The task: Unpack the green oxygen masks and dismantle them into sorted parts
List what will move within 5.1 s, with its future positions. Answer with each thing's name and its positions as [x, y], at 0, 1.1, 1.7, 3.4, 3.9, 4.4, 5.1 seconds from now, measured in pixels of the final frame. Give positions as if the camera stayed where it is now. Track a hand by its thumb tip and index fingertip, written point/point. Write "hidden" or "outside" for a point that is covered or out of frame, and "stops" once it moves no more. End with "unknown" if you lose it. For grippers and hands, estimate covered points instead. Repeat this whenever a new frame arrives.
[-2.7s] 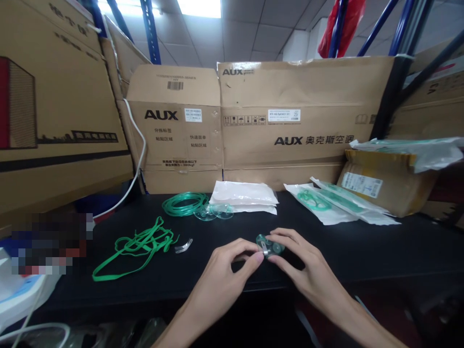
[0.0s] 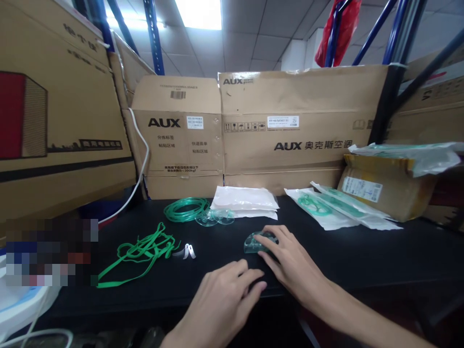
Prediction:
clear green oxygen mask: [258, 243] [242, 211] [240, 214] stops
plastic mask pouch: [351, 204] [351, 204] [352, 203] [349, 199] [317, 259] [246, 193] [248, 194]
clear green oxygen mask: hidden hidden hidden [341, 194] [303, 248] [310, 229] [302, 231]
coiled green tubing: hidden hidden hidden [333, 191] [300, 247] [322, 247] [293, 247]
green elastic strap: hidden hidden hidden hidden [289, 240] [323, 237] [296, 234]
left hand: [258, 283]/[263, 280] [260, 278]/[265, 266] [260, 277]/[263, 264] [262, 265]/[267, 263] [268, 218]/[262, 222] [221, 182]/[217, 179] [302, 282]/[300, 272]
right hand: [262, 249]/[252, 241] [256, 218]/[250, 206] [377, 216]/[379, 211] [346, 200]/[339, 196] [335, 273]/[317, 260] [346, 280]/[333, 262] [317, 235]/[301, 227]

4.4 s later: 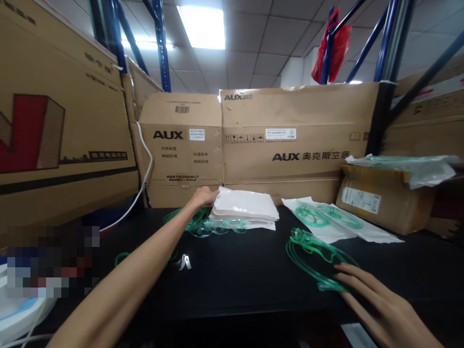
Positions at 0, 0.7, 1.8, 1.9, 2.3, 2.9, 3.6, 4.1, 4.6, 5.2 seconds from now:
clear green oxygen mask: [308, 242] [300, 244] [282, 300] [280, 297] [276, 303] [306, 265] [290, 265] [271, 265] [284, 272] [282, 281]
coiled green tubing: [319, 261] [289, 261] [259, 276] [257, 275] [251, 277] [245, 274] [187, 214] stops
green elastic strap: [321, 250] [293, 247] [267, 279] [265, 281] [260, 283] [316, 250] [283, 257] [257, 261] [266, 272] [263, 282]
left hand: [221, 192]/[218, 189] [298, 298]/[297, 287] [260, 309]/[257, 318] [250, 305]/[253, 316] [248, 310]/[243, 331] [241, 301]/[249, 307] [193, 200]/[189, 199] [249, 267]/[256, 241] [260, 285]/[267, 279] [261, 283]/[262, 295]
right hand: [345, 298]/[332, 277] [315, 248]/[299, 239] [282, 316]/[271, 307] [277, 322]/[268, 312] [273, 325]/[265, 314] [312, 279]/[294, 260] [291, 279]/[279, 259] [276, 278]/[262, 253] [282, 286]/[270, 263] [282, 295]/[267, 271]

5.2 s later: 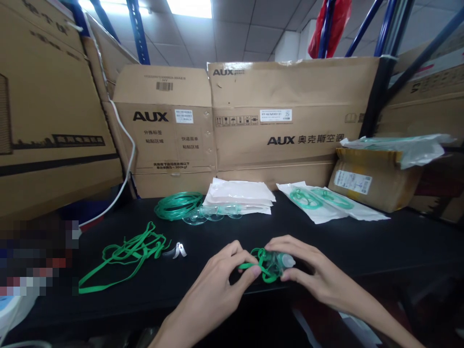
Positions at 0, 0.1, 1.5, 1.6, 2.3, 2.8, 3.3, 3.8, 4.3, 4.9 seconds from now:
clear green oxygen mask: [279, 262] [278, 263] [274, 263] [275, 262] [303, 242] [291, 245] [288, 245] [264, 252] [257, 243] [261, 254]
green elastic strap: [260, 265] [260, 265] [251, 251] [252, 252] [249, 257] [252, 256] [149, 238] stops
metal nose clip: hidden hidden hidden hidden hidden hidden hidden hidden [259, 237] [253, 254]
left hand: [258, 265]/[260, 276] [257, 265]/[259, 276] [256, 270]/[263, 263] [255, 268]/[262, 272] [254, 266]/[257, 272] [250, 257]/[255, 266] [146, 226]/[156, 223] [260, 250]/[253, 225] [264, 258]/[259, 253] [251, 258]/[261, 252]
right hand: [279, 275]/[264, 254] [279, 277]/[263, 254] [274, 276]/[265, 254] [274, 276]/[264, 254] [302, 250]/[292, 233] [291, 254]/[282, 236] [290, 255]/[280, 236] [278, 260]/[256, 245] [261, 248]/[250, 236] [262, 263]/[250, 240]

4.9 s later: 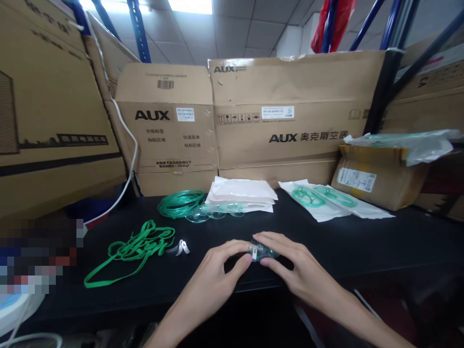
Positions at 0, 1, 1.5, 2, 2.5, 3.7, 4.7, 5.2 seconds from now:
clear green oxygen mask: [262, 251] [264, 251] [259, 253] [265, 248] [259, 236] [255, 208] stops
metal nose clip: [254, 251] [257, 251] [261, 254] [253, 256] [231, 253] [193, 244] stops
plastic mask pouch: [350, 203] [350, 203] [350, 203] [350, 203] [350, 203] [350, 203] [330, 194] [352, 185]
coiled green tubing: [339, 197] [339, 197] [339, 197] [339, 197] [339, 197] [339, 197] [325, 192] [336, 178]
left hand: [253, 255]/[263, 249] [258, 259]/[262, 267] [258, 262]/[264, 268] [251, 259]/[255, 264] [225, 258]/[231, 263] [262, 267]/[268, 257] [261, 268]/[266, 258] [262, 248]/[262, 242]
right hand: [263, 261]/[252, 238] [265, 255]/[250, 246] [265, 257]/[249, 247] [263, 254]/[257, 241] [258, 240]/[254, 230] [260, 217]/[257, 203] [323, 191]/[322, 187] [342, 192]/[332, 191]

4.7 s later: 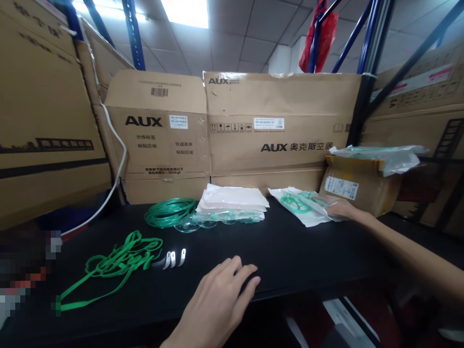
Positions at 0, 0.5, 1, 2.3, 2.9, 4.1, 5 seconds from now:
plastic mask pouch: [319, 202] [338, 194] [299, 235] [231, 192] stops
clear green oxygen mask: hidden [331, 191] [292, 229] [276, 252] [277, 275] [263, 281] [271, 307]
coiled green tubing: [314, 200] [323, 188] [282, 227] [271, 273] [264, 271] [245, 278] [246, 276]
green elastic strap: hidden hidden [282, 235] [253, 241] [265, 245] [253, 247] [264, 267]
left hand: [252, 280]/[258, 269] [253, 259]/[254, 253] [250, 198]/[245, 211] [270, 321]/[273, 282] [214, 269]/[240, 264] [254, 302]/[246, 300] [251, 320]/[245, 326]
right hand: [313, 199]/[311, 195] [329, 200]/[320, 200] [318, 249]/[300, 244] [282, 260]/[270, 248] [284, 286]/[264, 257] [276, 273]/[248, 262] [268, 325]/[254, 303]

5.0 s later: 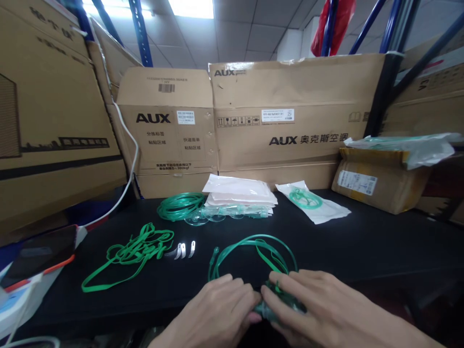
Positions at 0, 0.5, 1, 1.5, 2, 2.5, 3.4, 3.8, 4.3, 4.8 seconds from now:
clear green oxygen mask: [279, 301] [294, 273] [306, 252] [281, 249] [273, 246] [275, 252] [269, 257] [288, 230] [273, 251] [283, 234]
coiled green tubing: [254, 269] [215, 221] [181, 181] [181, 202] stops
green elastic strap: [272, 261] [276, 264] [280, 267] [254, 248] [259, 258] [261, 270] [255, 273] [240, 259] [248, 268] [244, 262]

